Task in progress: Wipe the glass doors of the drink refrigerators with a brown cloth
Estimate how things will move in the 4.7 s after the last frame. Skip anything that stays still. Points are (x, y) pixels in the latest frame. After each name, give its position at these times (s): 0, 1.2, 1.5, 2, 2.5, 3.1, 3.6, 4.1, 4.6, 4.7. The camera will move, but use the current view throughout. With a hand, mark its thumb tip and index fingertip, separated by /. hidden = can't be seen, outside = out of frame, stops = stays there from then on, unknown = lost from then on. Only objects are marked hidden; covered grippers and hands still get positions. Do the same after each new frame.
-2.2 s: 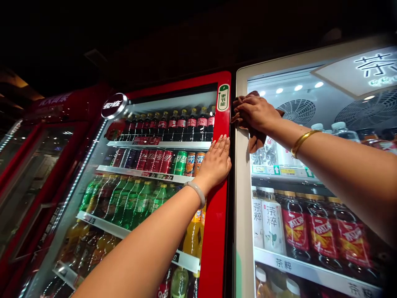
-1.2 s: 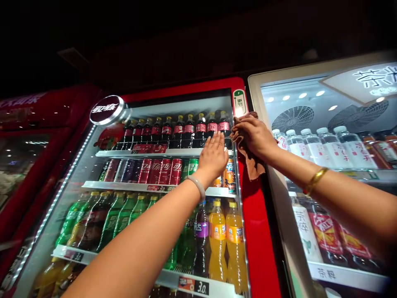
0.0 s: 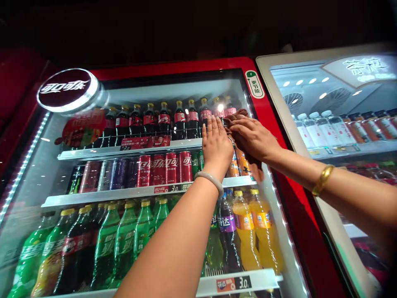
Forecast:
brown cloth: (246, 146) (242, 115) (239, 131) (225, 135) (208, 144) (202, 150) (195, 141) (167, 148) (158, 142) (146, 128)
left hand: (223, 135)/(219, 117) (224, 135)/(217, 120) (223, 135)/(216, 121) (201, 133)/(198, 118) (194, 137)/(196, 125) (187, 138)/(186, 117) (196, 140)/(195, 122) (172, 134)/(172, 129) (158, 129)/(165, 120) (149, 125)/(155, 116)
right hand: (234, 131)/(226, 126) (230, 110)/(224, 105) (230, 129)/(222, 122) (214, 128)/(209, 120) (199, 133)/(196, 125) (193, 134)/(188, 119) (203, 114)/(199, 100) (178, 131)/(174, 117) (174, 132)/(172, 120) (174, 132)/(173, 120)

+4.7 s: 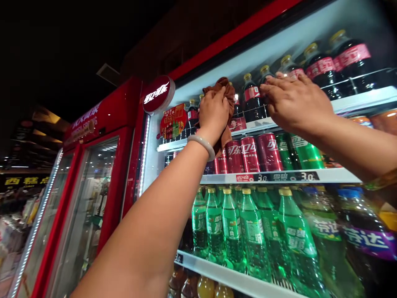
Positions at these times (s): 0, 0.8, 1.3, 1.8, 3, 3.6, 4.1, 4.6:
brown cloth: (222, 108) (190, 126) (178, 128) (162, 138) (165, 158) (157, 153) (165, 152) (186, 157)
left hand: (227, 102)/(230, 91) (193, 118)/(195, 110) (181, 120)/(179, 110) (170, 130)/(168, 120) (169, 162)/(172, 149) (165, 152)/(162, 139) (176, 148)/(172, 134) (193, 151)/(188, 137)
right hand: (264, 102)/(256, 87) (210, 119)/(209, 105) (211, 120)/(210, 107) (190, 132)/(190, 110) (181, 145)/(178, 130) (183, 143)/(179, 131) (187, 144)/(183, 133) (199, 149)/(191, 137)

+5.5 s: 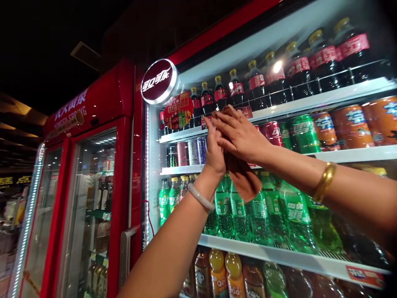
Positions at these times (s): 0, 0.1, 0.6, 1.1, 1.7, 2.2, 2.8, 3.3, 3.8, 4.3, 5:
brown cloth: (237, 157) (237, 156) (254, 160) (266, 159) (287, 123) (294, 126) (294, 131) (321, 114) (356, 131) outside outside
left hand: (211, 127)/(220, 106) (208, 130)/(212, 109) (233, 126)/(228, 106) (232, 123)/(231, 108) (248, 129)/(243, 112) (253, 130)/(246, 110) (261, 130)/(264, 107) (312, 106)/(299, 85) (310, 121)/(311, 87) (309, 129)/(319, 93) outside/(381, 89)
right hand: (217, 140)/(211, 120) (226, 146)/(218, 122) (228, 136)/(218, 130) (241, 138)/(230, 134) (263, 109)/(260, 109) (276, 107)/(272, 109) (282, 113)/(270, 114) (310, 95)/(299, 94) (336, 105)/(322, 106) (356, 113)/(341, 113) outside

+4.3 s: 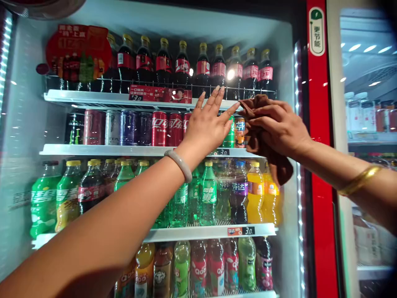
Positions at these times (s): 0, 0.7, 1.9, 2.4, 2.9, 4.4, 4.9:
brown cloth: (267, 141) (283, 125) (308, 172) (312, 181) (312, 178) (278, 184) (248, 179)
left hand: (228, 128)/(238, 98) (271, 135)/(267, 109) (283, 167)/(288, 141) (282, 172)/(288, 147) (275, 170)/(276, 144) (241, 176)/(242, 151) (210, 172)/(211, 146)
right hand: (253, 122)/(247, 120) (277, 114)/(274, 109) (297, 165)/(296, 156) (295, 172)/(294, 164) (292, 170)/(291, 164) (261, 172)/(260, 164) (236, 169)/(235, 158)

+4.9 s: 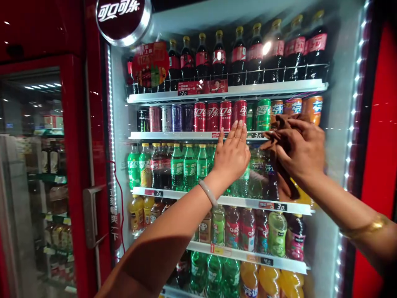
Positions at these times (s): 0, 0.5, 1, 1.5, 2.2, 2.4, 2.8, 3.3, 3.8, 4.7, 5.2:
brown cloth: (283, 156) (259, 160) (224, 155) (192, 152) (153, 176) (149, 159) (144, 171) (140, 180) (146, 191) (161, 216) (168, 224)
left hand: (246, 149)/(247, 128) (224, 154)/(227, 133) (201, 150)/(203, 130) (175, 151)/(178, 132) (141, 157)/(145, 140) (137, 157)/(140, 141) (126, 162)/(129, 146) (118, 173)/(119, 156) (133, 191)/(133, 173) (142, 196)/(139, 179) (152, 197)/(140, 183)
right hand: (271, 147)/(271, 138) (252, 147)/(251, 138) (219, 146)/(218, 136) (189, 145)/(185, 135) (149, 166)/(141, 158) (143, 149)/(139, 141) (136, 160)/(126, 150) (126, 173)/(122, 166) (141, 189)/(138, 181) (163, 211)/(155, 203) (173, 220)/(163, 210)

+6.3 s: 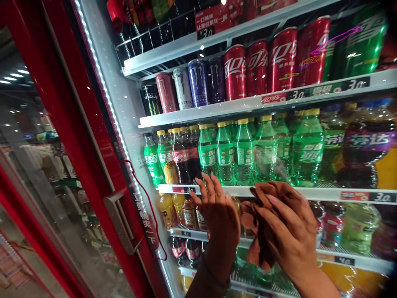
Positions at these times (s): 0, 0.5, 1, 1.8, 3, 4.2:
brown cloth: (267, 220) (281, 212) (317, 209) outside outside outside
left hand: (223, 196)/(215, 176) (242, 198)/(235, 177) (272, 200)/(273, 176) (318, 207)/(329, 178) outside outside
right hand: (265, 217)/(260, 205) (275, 208)/(279, 203) (298, 209)/(303, 203) (387, 178)/outside outside outside

